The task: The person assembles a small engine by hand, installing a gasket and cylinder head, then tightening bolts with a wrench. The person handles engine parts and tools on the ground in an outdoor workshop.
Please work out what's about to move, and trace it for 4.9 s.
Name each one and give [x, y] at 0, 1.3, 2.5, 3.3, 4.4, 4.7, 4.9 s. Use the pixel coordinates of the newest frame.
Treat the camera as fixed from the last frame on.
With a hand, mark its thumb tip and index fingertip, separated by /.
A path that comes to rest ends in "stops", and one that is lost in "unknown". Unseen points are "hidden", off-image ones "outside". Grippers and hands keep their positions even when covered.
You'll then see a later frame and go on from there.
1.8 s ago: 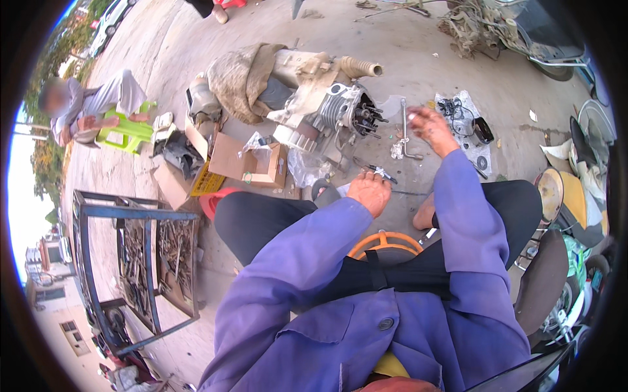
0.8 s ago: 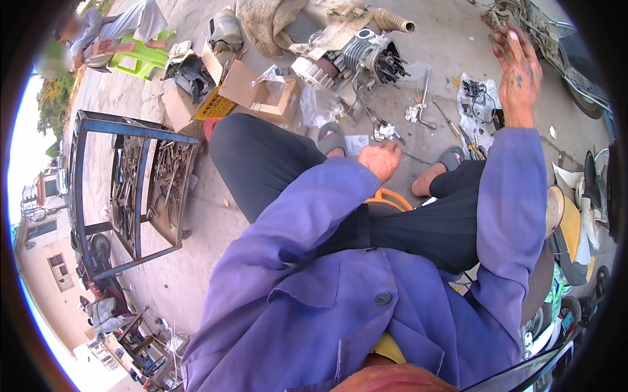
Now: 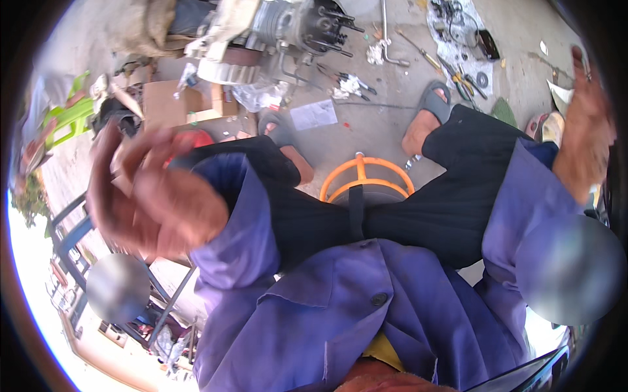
left hand: [123, 193]/[81, 183] [132, 228]/[101, 199] [253, 346]/[225, 338] [353, 316]/[347, 332] [357, 325]/[369, 346] [337, 296]/[342, 311] [325, 262]/[330, 265]

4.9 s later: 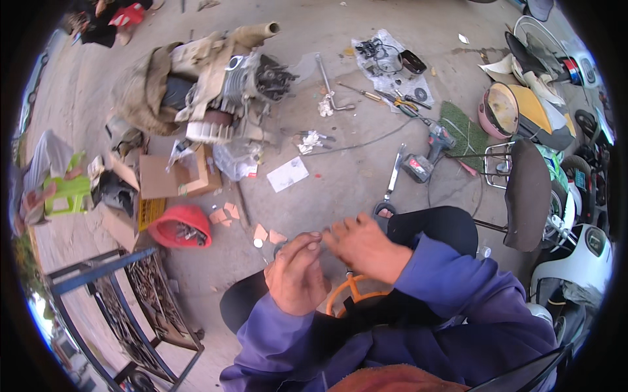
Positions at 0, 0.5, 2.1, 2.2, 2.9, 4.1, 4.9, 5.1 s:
left hand: [310, 254]/[311, 245] [302, 223]/[299, 202] unknown
right hand: [337, 253]/[333, 239] [334, 273]/[336, 271] unknown

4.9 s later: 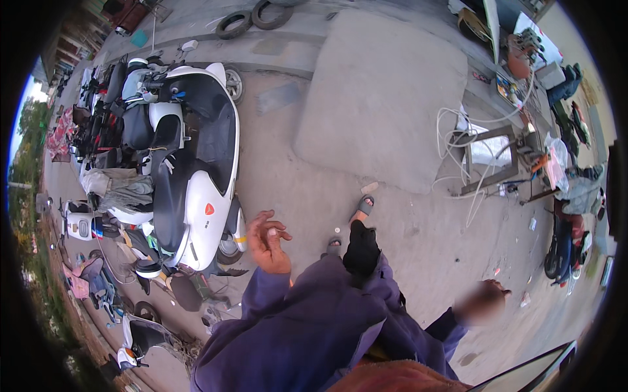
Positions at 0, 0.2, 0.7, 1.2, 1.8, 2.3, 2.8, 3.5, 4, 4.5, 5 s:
left hand: [271, 228]/[261, 213] [267, 192]/[255, 178] [250, 95]/[240, 90] [246, 9]/[248, 13] outside outside outside [361, 3]/[362, 1] outside [339, 2]/outside [343, 2]/outside
right hand: [492, 286]/[495, 288] [500, 221]/[492, 218] [428, 22]/[418, 28] outside outside outside outside outside outside outside outside

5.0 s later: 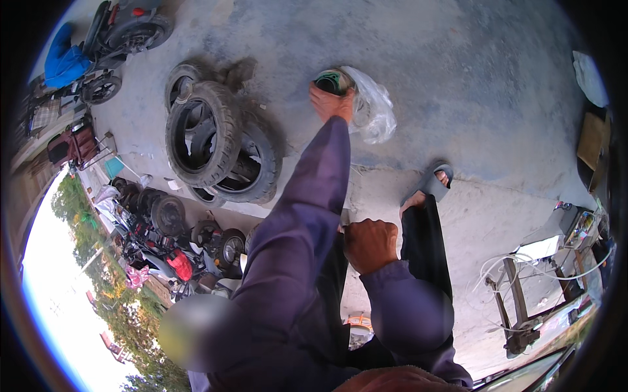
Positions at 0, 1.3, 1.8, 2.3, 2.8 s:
metal engine cylinder block with green gasket: [331, 83] [288, 244] [256, 321] [318, 391] outside
left hand: [350, 90]/[311, 82] [249, 225]/[284, 209] [225, 323]/[251, 298] outside/[330, 388] outside
right hand: [350, 233]/[355, 239] [304, 265]/[322, 244] [320, 391]/outside outside outside

